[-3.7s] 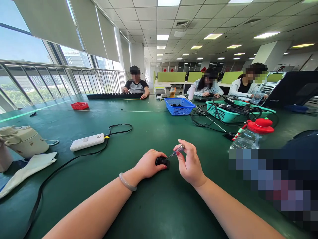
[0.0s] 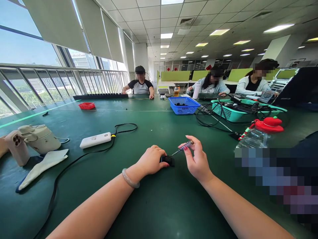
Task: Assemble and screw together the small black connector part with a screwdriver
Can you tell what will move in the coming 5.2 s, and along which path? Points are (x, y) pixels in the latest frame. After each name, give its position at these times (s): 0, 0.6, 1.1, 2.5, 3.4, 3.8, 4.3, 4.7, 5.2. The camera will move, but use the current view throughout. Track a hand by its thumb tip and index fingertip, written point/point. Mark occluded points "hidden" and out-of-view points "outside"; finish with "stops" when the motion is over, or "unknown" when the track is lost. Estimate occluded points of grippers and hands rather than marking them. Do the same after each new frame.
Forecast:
small clear-handled screwdriver: (182, 148) (185, 149) (186, 150) (178, 162) (166, 172) (177, 161) (189, 148) (178, 154) (177, 152)
small black connector insert with metal contacts: (167, 159) (168, 160) (168, 161) (167, 161) (167, 158) (170, 155) (186, 145) stops
right hand: (185, 148)/(186, 138) (188, 141)/(191, 139) (188, 143)/(192, 142) (180, 162)/(177, 156) (170, 182)/(159, 184) (175, 169)/(164, 168) (189, 147)/(192, 138) (177, 156)/(176, 146) (178, 155)/(173, 144)

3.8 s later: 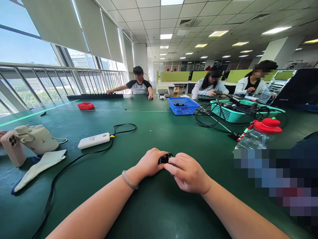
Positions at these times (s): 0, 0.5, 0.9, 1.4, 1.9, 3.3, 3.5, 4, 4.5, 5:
small clear-handled screwdriver: (176, 161) (188, 148) (177, 154) (176, 152) (182, 151) (184, 147) (201, 139) (194, 142) (188, 144) (179, 149)
small black connector insert with metal contacts: (168, 155) (184, 145) (184, 145) (184, 145) (184, 145) (184, 145) (184, 145) (179, 146) (174, 148) hidden
left hand: (167, 164)/(169, 157) (167, 166)/(170, 158) (167, 168)/(170, 160) (167, 168)/(170, 161) (168, 166)/(171, 159) (168, 163)/(172, 154) (163, 154)/(168, 146) (162, 153)/(162, 154) (167, 162)/(169, 158) (168, 163)/(168, 155)
right hand: (174, 169)/(162, 168) (188, 147)/(191, 138) (176, 156)/(174, 146) (176, 154)/(172, 144) (182, 149)/(184, 140) (187, 145)/(190, 138) (204, 137)/(211, 137) (196, 140)/(199, 139) (189, 141)/(193, 141) (180, 148)/(183, 146)

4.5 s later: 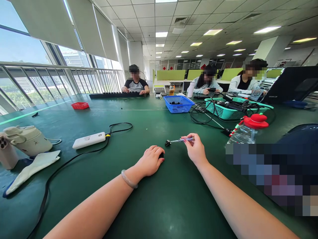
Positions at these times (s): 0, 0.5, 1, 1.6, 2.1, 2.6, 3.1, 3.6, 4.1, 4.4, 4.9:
small clear-handled screwdriver: (182, 140) (174, 146) (178, 144) (178, 145) (176, 146) stops
black square connector housing: (161, 156) (158, 157) (155, 154) hidden hidden hidden (94, 159) stops
small black connector insert with metal contacts: (167, 144) hidden hidden hidden hidden hidden (81, 152) (86, 154) (90, 154) (90, 155) (88, 157)
left hand: (163, 158)/(165, 155) (163, 159)/(164, 152) (158, 154)/(159, 155) (119, 158)/(120, 158) (102, 148)/(103, 148) (100, 145)/(103, 141) (87, 151)/(91, 146) (94, 151)/(94, 152) (98, 151)/(94, 153) stops
right hand: (183, 137)/(187, 137) (174, 144)/(177, 143) (182, 139)/(185, 138) (181, 139)/(185, 138) (179, 140)/(183, 139) stops

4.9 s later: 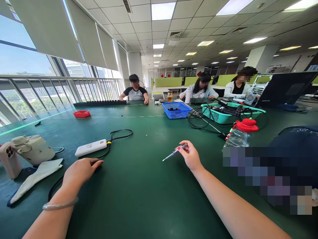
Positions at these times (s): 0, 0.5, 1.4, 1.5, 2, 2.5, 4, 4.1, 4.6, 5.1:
black square connector housing: (96, 165) (96, 167) (97, 164) (96, 164) (98, 164) (97, 163) (99, 164) (99, 163) (166, 161) (165, 161)
small black connector insert with metal contacts: (91, 164) (90, 166) (96, 162) (95, 161) (97, 162) (97, 161) (97, 162) (98, 161) (130, 160) (165, 159)
left hand: (99, 159)/(96, 160) (88, 166)/(85, 170) (98, 165)/(97, 160) (97, 165)/(98, 159) (99, 165)/(99, 160) (98, 163)/(98, 155) (100, 163)/(98, 155) (100, 163)/(99, 156) (164, 164)/(168, 157) (157, 151)/(159, 157)
right hand: (177, 146)/(180, 144) (177, 147)/(180, 145) (177, 146)/(181, 145) (177, 146)/(181, 145) (177, 147)/(180, 145) (177, 147)/(181, 145) (177, 147)/(180, 145) (178, 146)/(181, 143) (176, 149)/(176, 141) (177, 148)/(177, 139)

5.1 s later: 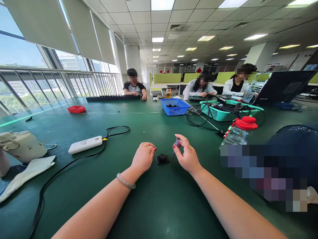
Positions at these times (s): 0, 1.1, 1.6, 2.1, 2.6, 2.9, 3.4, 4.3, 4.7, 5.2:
small clear-handled screwdriver: (176, 145) (168, 159) (157, 179) (173, 159) (160, 177) (170, 168) (176, 154) (177, 150) (173, 154) (168, 157)
small black connector insert with metal contacts: (162, 157) (161, 156) (160, 156) (160, 155) (159, 156) (160, 154) (163, 152) (173, 151) stops
left hand: (155, 148)/(157, 155) (163, 162)/(164, 156) (158, 160)/(161, 153) (160, 160)/(161, 153) (158, 161)/(162, 153) (159, 160)/(162, 152) (160, 161)/(161, 152) (161, 163)/(163, 153) stops
right hand: (175, 146)/(175, 136) (165, 159)/(164, 159) (154, 179)/(154, 181) (168, 158)/(169, 160) (151, 181)/(161, 180) (162, 167)/(168, 171) (172, 150)/(174, 158) (173, 144)/(177, 152) (168, 151)/(172, 157) (164, 156)/(167, 159)

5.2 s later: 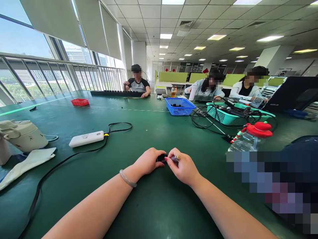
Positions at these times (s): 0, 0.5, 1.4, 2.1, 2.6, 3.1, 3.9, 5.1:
small clear-handled screwdriver: (172, 159) (175, 154) (194, 146) (189, 148) (180, 154) (189, 149) (185, 151) (184, 151)
black square connector housing: (162, 159) (163, 159) (163, 158) (164, 158) (165, 159) (149, 172) hidden (84, 155)
small black connector insert with metal contacts: (177, 153) (177, 153) (177, 153) (175, 154) hidden hidden hidden (73, 147)
left hand: (165, 164)/(166, 156) (164, 165)/(166, 154) (154, 151)/(159, 147) (163, 160)/(169, 150) (167, 162)/(170, 159) (151, 174)/(154, 171) (89, 142)/(90, 138) (82, 142)/(80, 147)
right hand: (167, 157)/(171, 161) (171, 152)/(174, 157) (195, 138)/(195, 146) (189, 142)/(189, 148) (178, 149)/(180, 155) (191, 143)/(190, 148) (186, 143)/(186, 149) (185, 143)/(185, 149)

